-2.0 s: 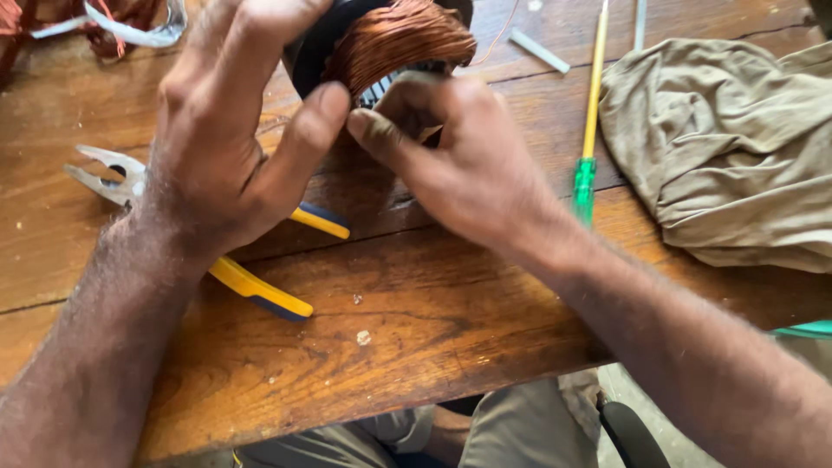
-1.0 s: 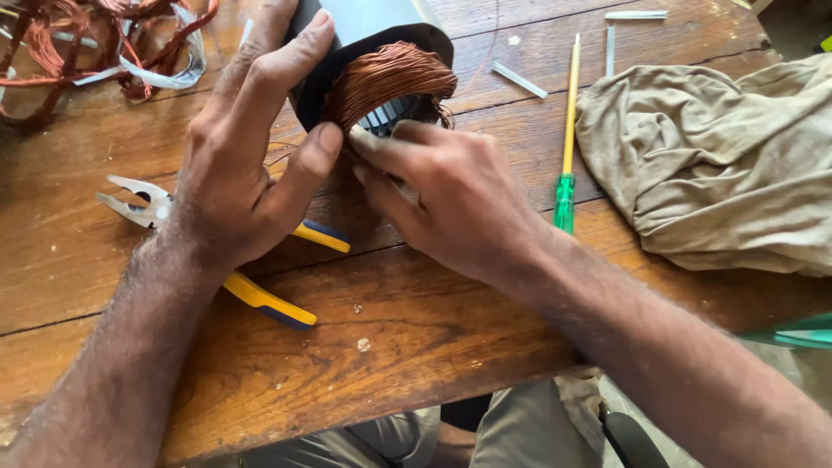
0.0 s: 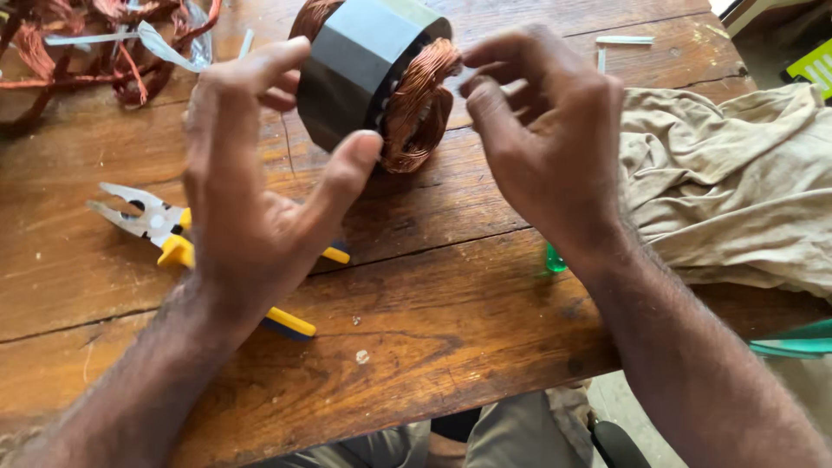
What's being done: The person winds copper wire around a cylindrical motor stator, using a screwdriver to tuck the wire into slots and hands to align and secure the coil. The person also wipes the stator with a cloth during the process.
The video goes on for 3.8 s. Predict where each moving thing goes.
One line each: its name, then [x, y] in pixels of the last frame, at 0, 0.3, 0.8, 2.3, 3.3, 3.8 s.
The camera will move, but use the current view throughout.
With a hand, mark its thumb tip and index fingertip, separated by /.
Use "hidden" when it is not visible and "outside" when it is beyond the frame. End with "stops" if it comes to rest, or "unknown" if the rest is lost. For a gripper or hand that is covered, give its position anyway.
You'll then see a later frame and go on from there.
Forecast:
motor stator with copper windings: [374, 81] [369, 82] [384, 96] [403, 71] stops
left hand: [338, 129]/[286, 71] [358, 153]/[332, 109] [400, 195]/[390, 155] [393, 170]/[382, 165] [384, 161]/[369, 167] [441, 192]/[443, 153]
right hand: [494, 70]/[479, 57] [510, 74]/[503, 64] [462, 110]/[475, 105] [441, 172]/[444, 142] [423, 173]/[441, 157] [551, 65]/[567, 110]

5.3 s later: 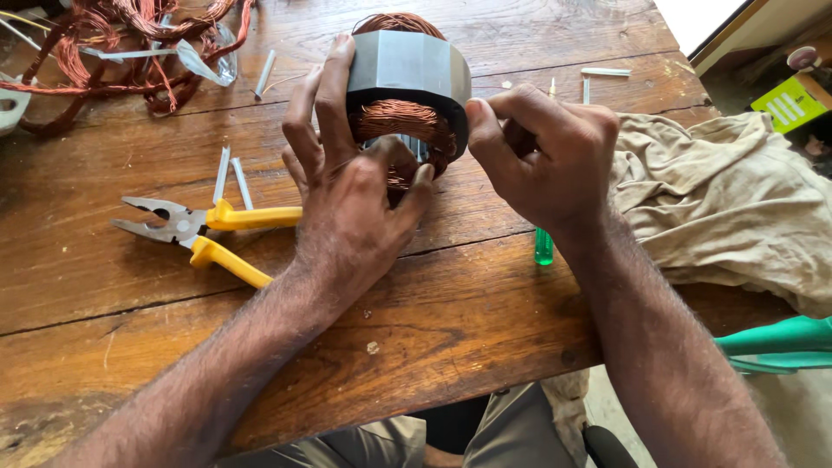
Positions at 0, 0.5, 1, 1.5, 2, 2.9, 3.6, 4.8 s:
left hand: [431, 173]/[398, 148] [429, 186]/[408, 152] [441, 174]/[419, 154] [437, 175]/[419, 165] [433, 183]/[401, 178] [430, 185]/[406, 143] [433, 174]/[414, 150] [442, 174]/[417, 161]
right hand: [480, 103]/[491, 126] [483, 99]/[486, 93] [487, 98]/[520, 50] [486, 94]/[521, 47] [492, 87]/[524, 46] [454, 163]/[522, 29] [467, 157]/[499, 24] [475, 132]/[504, 45]

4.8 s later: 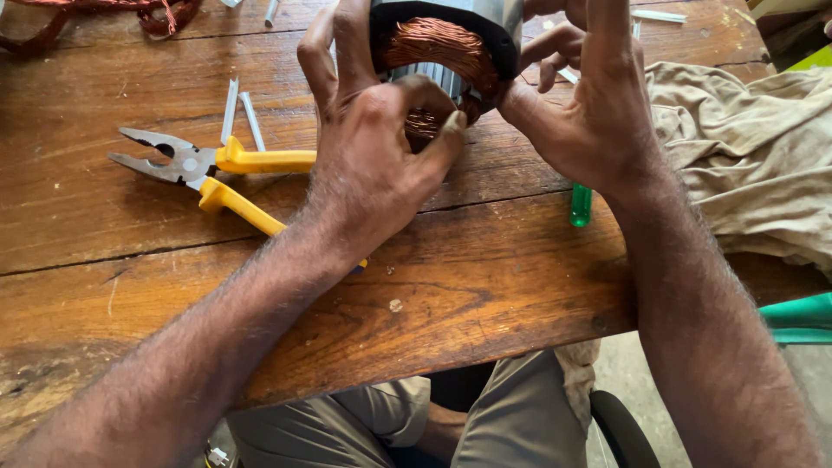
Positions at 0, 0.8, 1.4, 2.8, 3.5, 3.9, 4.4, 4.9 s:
motor stator with copper windings: [446, 42] [445, 44] [451, 47] [396, 64] [412, 67] [416, 63] [411, 48] [411, 52]
left hand: [466, 127]/[439, 112] [465, 115]/[433, 112] [447, 117]/[418, 105] [351, 67]/[370, 53] [353, 43]/[367, 41] [369, 42]/[381, 45] [342, 81]/[369, 78] [344, 75]/[356, 68]
right hand: [506, 81]/outside [506, 91]/outside [510, 86]/outside [470, 108]/[461, 99] [484, 53]/[490, 64] [488, 55]/[478, 48] [460, 82]/[452, 70] [487, 72]/[495, 87]

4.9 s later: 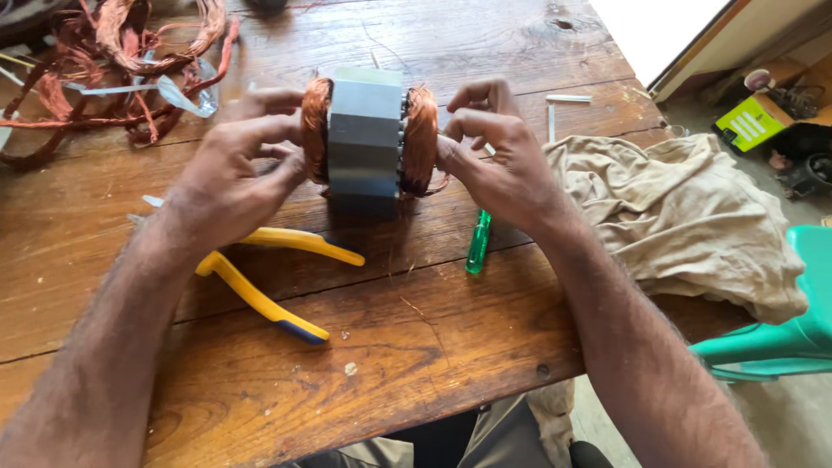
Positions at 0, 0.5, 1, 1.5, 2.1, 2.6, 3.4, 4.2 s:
motor stator with copper windings: [368, 137] [376, 134] [366, 131] [355, 132] [370, 147] [369, 151] [364, 141] [351, 143]
yellow-handled pliers: [211, 255] [211, 255] [211, 255] [211, 255] [211, 255] [211, 255] [211, 193] [129, 150]
left hand: [309, 159]/[321, 153] [329, 147]/[318, 160] [303, 141]/[309, 146] [307, 146]/[295, 113] [316, 154]/[322, 149] [316, 136]/[316, 119] [329, 150]/[313, 87] [335, 202]/[286, 99]
right hand: [435, 148]/[445, 159] [439, 130]/[465, 147] [431, 110]/[452, 120] [442, 115]/[469, 107] [424, 180]/[417, 154] [425, 186]/[436, 182] [388, 229]/[396, 183] [386, 191]/[393, 184]

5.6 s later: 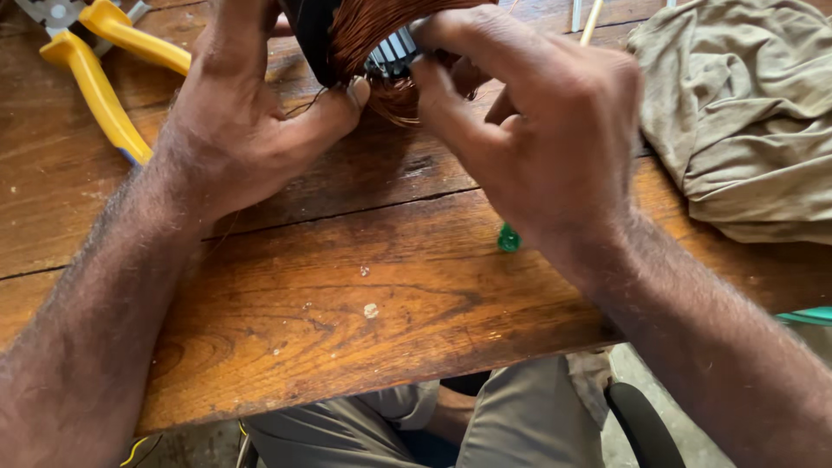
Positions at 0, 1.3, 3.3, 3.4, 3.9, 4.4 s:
motor stator with copper windings: [364, 39] [365, 34] [385, 9] [384, 9] [385, 5] [392, 11]
left hand: [341, 97]/outside [292, 14]/[288, 24] outside outside outside [405, 90]/outside
right hand: [436, 59]/[436, 42] [442, 17]/outside outside outside outside outside

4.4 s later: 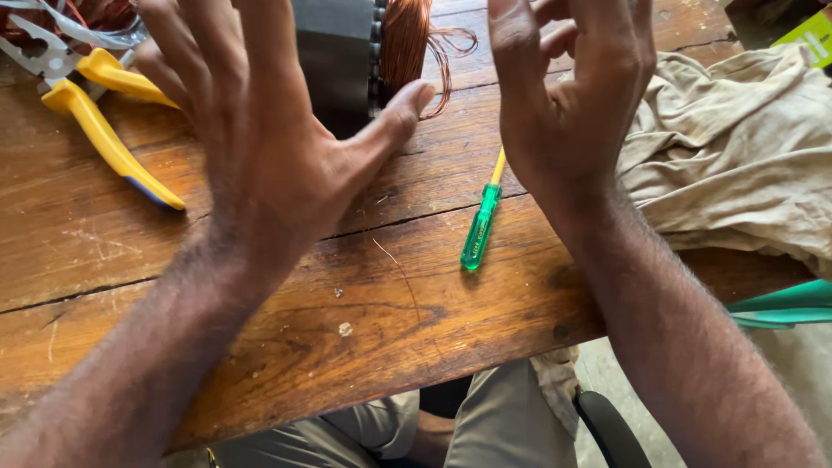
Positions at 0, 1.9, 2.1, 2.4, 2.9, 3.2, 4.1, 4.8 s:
motor stator with copper windings: [358, 58] hidden [348, 42] stops
beige cloth: [734, 156] [734, 156] [734, 156] [734, 156] [757, 147] [766, 144] [714, 395] [791, 79]
right hand: [519, 13]/outside [499, 22]/outside [446, 41]/[464, 0] [473, 31]/[476, 4] unknown

